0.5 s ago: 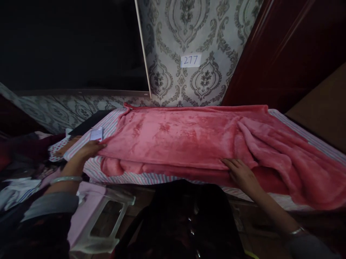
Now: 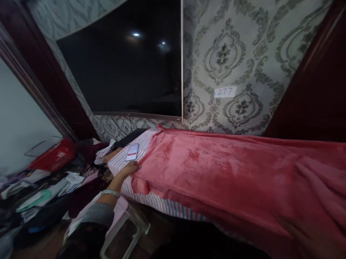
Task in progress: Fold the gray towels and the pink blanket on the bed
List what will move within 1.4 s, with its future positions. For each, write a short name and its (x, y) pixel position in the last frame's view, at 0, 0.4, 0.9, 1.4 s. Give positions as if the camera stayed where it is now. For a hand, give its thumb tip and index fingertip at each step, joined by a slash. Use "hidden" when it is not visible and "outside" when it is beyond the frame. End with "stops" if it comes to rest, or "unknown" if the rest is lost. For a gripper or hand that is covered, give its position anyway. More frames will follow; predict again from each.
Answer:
pink fleece blanket: (238, 180) (223, 170) (198, 162) (181, 162)
left hand: (141, 165)/(139, 165) (142, 163)/(141, 165) (146, 169)/(150, 168) (142, 166)/(143, 164)

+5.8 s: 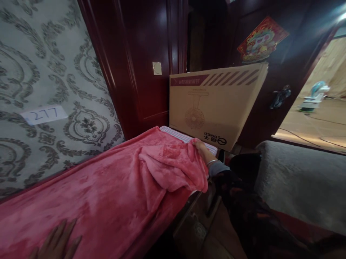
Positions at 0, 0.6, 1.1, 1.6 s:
pink fleece blanket: hidden (90, 209) (77, 223) (77, 228)

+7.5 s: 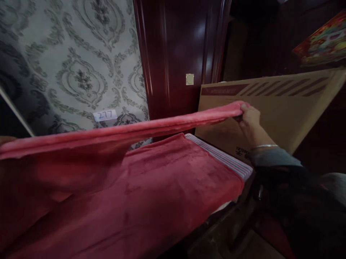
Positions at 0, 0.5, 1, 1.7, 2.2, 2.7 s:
pink fleece blanket: (124, 183) (136, 182) (144, 180) (160, 175) (159, 182) (159, 177)

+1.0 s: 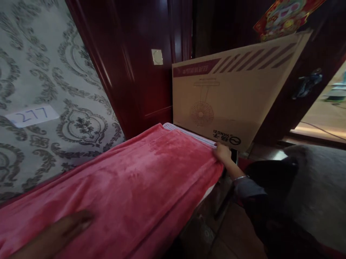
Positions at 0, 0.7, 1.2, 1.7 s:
pink fleece blanket: (119, 191) (138, 179) (140, 184) (137, 181)
right hand: (213, 149)/(213, 146) (177, 132)/(177, 128) (176, 130)/(177, 129) (192, 137)/(191, 136)

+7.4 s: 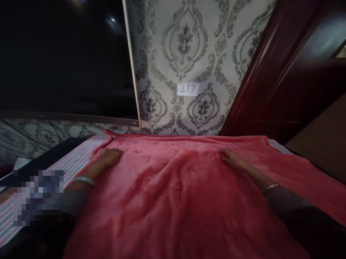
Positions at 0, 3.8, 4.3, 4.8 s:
pink fleece blanket: (187, 187) (212, 174) (213, 169) (219, 170)
left hand: (120, 159)/(122, 157) (251, 235)/(259, 225) (251, 221)/(264, 220) (264, 232)/(273, 227)

